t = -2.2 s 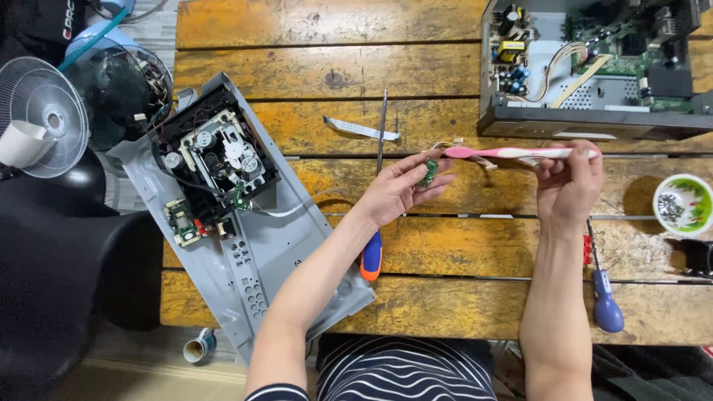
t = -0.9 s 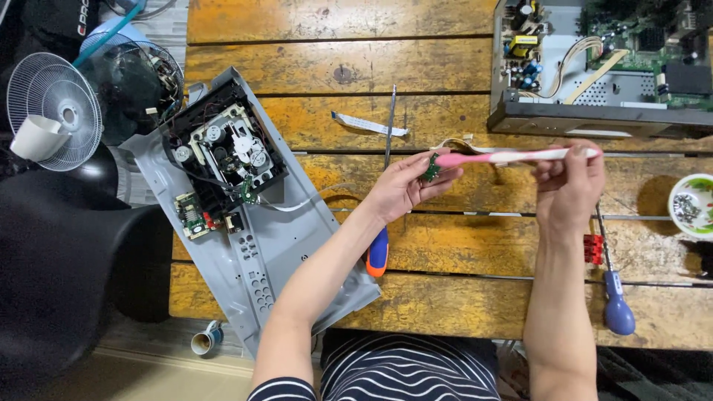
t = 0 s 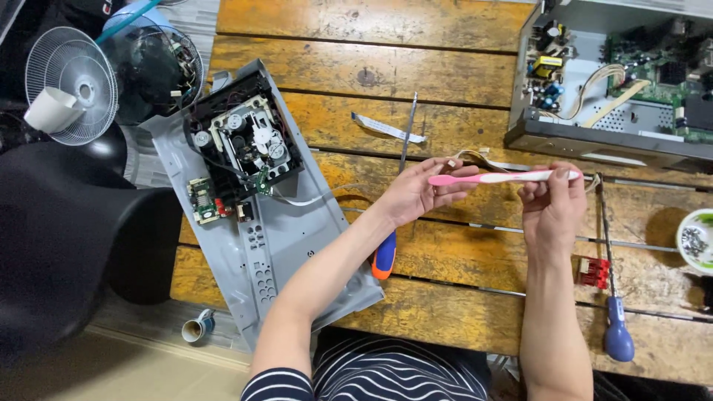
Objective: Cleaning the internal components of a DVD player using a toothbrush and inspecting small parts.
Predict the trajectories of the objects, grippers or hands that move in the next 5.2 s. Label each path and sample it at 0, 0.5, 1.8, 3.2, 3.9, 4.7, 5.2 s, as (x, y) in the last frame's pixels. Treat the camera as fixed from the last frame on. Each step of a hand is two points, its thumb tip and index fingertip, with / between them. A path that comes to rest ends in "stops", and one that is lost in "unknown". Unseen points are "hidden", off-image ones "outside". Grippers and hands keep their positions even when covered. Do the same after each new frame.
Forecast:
pink and white toothbrush: (505, 177) (516, 175) (530, 168) (526, 182) (513, 181) (526, 173) (548, 153)
small green and brown circuit board: (444, 170) (459, 172) (456, 173) (464, 188) (460, 185) (456, 171) (451, 147)
left hand: (444, 163)/(463, 164) (449, 179)/(471, 160) (449, 175)/(466, 153) (456, 184)/(478, 177) (451, 181)/(474, 177) (445, 172)/(464, 159) (445, 140)/(464, 125)
right hand: (561, 166)/(556, 168) (566, 163)/(561, 166) (583, 164)/(578, 164) (583, 165)/(577, 167) (573, 167)/(568, 169) (581, 166)/(576, 167) (621, 157)/(611, 174)

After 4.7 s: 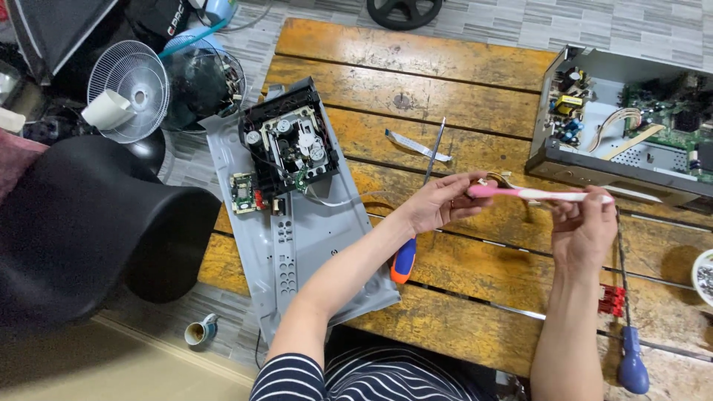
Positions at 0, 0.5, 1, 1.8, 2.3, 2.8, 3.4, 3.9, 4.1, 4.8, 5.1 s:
pink and white toothbrush: (540, 195) (562, 179) (603, 150) (626, 151) (594, 171) (614, 160) (589, 164) (583, 157) (557, 154) (533, 177) (526, 174)
small green and brown circuit board: (477, 185) (475, 160) (477, 125) (485, 142) (485, 141) (480, 140) (476, 140) (448, 117) (441, 112) (467, 147) (452, 127)
left hand: (467, 185)/(485, 175) (470, 152)/(488, 142) (467, 147)/(484, 98) (472, 162)/(493, 114) (469, 156)/(487, 114) (469, 160)/(486, 115) (477, 165)/(485, 116) (439, 130)/(456, 107) (420, 113)/(453, 110) (461, 152)/(467, 111) (440, 125)/(448, 96)
right hand: (592, 191)/(588, 192) (630, 187)/(620, 201) (705, 159)/(689, 149) (704, 172)/(705, 163) (693, 171)/(682, 173) (706, 176)/(692, 171) (674, 170)/(670, 169) (633, 184)/(623, 178) (605, 178)/(595, 172) (573, 202)/(558, 193) (543, 197)/(541, 191)

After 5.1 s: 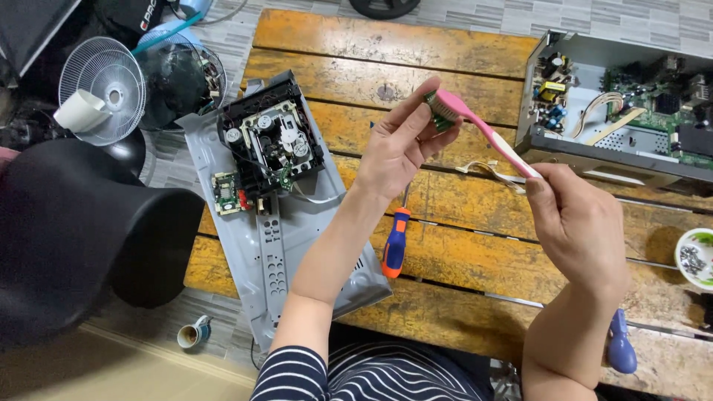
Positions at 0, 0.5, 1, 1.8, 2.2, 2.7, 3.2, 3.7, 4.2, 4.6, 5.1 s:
pink and white toothbrush: (515, 159) (487, 169) (485, 167) (481, 172) (486, 166) (485, 170) (503, 166) (482, 196) (483, 165) (475, 169) (475, 169)
small green and brown circuit board: (439, 114) (453, 125) (453, 122) (446, 121) (443, 116) (442, 116) (432, 106) (408, 99) (420, 100) (434, 110) (437, 113)
left hand: (426, 112)/(434, 81) (441, 122)/(444, 95) (437, 120)/(440, 94) (434, 116)/(437, 88) (434, 114)/(438, 88) (432, 116)/(438, 88) (422, 110)/(430, 82) (403, 99)/(406, 71) (414, 104)/(418, 73) (429, 109)/(440, 76) (427, 108)/(456, 80)
right hand: (532, 182)/(530, 176) (493, 204)/(492, 195) (486, 203)/(485, 199) (485, 209)/(485, 205) (489, 202)/(488, 202) (487, 205)/(487, 201) (505, 208)/(500, 204) (497, 220)/(504, 231) (492, 201)/(491, 192) (480, 206)/(475, 194) (477, 204)/(469, 194)

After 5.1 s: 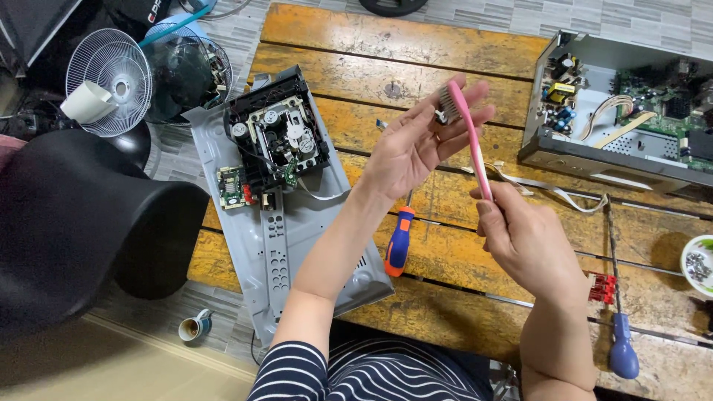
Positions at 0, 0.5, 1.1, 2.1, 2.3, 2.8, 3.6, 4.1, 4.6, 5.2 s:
pink and white toothbrush: (480, 170) (489, 171) (517, 169) (597, 180) (604, 170) (586, 140) (573, 156) (562, 157) (588, 159) (571, 166)
small green and brown circuit board: (443, 113) (441, 112) (450, 111) (461, 123) (460, 123) (462, 124) (459, 131) (467, 136) stops
left hand: (434, 108)/(464, 80) (417, 99)/(474, 85) (431, 98)/(474, 91) (442, 107)/(491, 113) (442, 106)/(487, 107) (438, 108)/(486, 105) (462, 144)/(473, 101) (459, 132)/(484, 113) (463, 142)/(485, 113) (465, 137)/(489, 112)
right hand: (481, 205)/(474, 195) (495, 206)/(487, 197) (538, 188)/(528, 163) (661, 190)/(631, 186) (675, 174)/(641, 166) (645, 145)/(620, 143) (631, 148)/(605, 154) (610, 145)/(592, 153) (644, 148)/(618, 156) (627, 154)/(603, 162)

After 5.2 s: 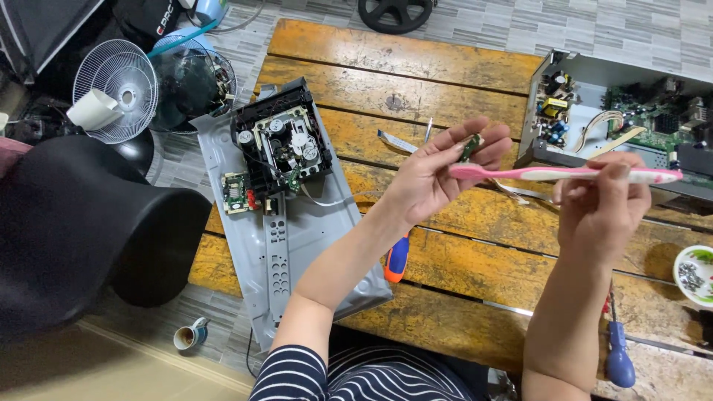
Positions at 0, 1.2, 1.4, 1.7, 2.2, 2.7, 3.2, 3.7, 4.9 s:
pink and white toothbrush: (566, 174) (580, 161) (594, 162) (599, 161) (571, 165) (611, 155) (622, 161) (600, 163) hidden
small green and brown circuit board: (469, 148) (480, 154) (480, 146) (483, 150) (485, 149) (488, 155) (473, 141) (393, 109) (387, 130)
left hand: (465, 145)/(488, 121) (474, 153)/(510, 134) (471, 149)/(504, 131) (474, 152)/(508, 135) (472, 155)/(506, 133) (476, 157)/(511, 137) (471, 153)/(488, 122) (394, 115)/(397, 94) (200, 146)/(192, 132)
right hand: (619, 162)/(597, 170) (639, 157)/(610, 160) (637, 161)/(617, 164) (654, 160)/(623, 162) (631, 155)/(605, 159) (671, 159)/(642, 157) (687, 168)/(657, 168) (665, 165)/(647, 167) unknown

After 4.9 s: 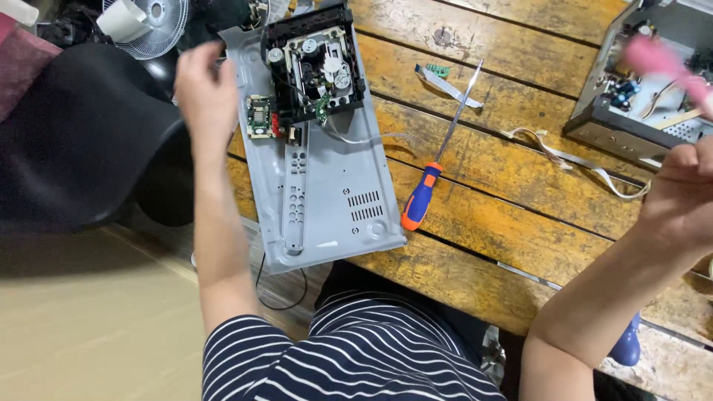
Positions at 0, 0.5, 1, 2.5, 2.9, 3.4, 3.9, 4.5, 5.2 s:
pink and white toothbrush: hidden hidden hidden (655, 98) (665, 124) (614, 131) (661, 122) (660, 143) (712, 126)
black DVD drive mechanism: (314, 65) (314, 66) (312, 69) (440, 41) (511, 59) (520, 71) (521, 80) (520, 75) (514, 71)
left hand: (234, 61)/(226, 44) (285, 54)/(259, 53) (291, 65)/(279, 60) (365, 26)/(377, 24) (469, 57)/(477, 24) (465, 55)/(477, 32) (469, 69)/(482, 38) (464, 58)/(478, 43) (461, 55)/(478, 66)

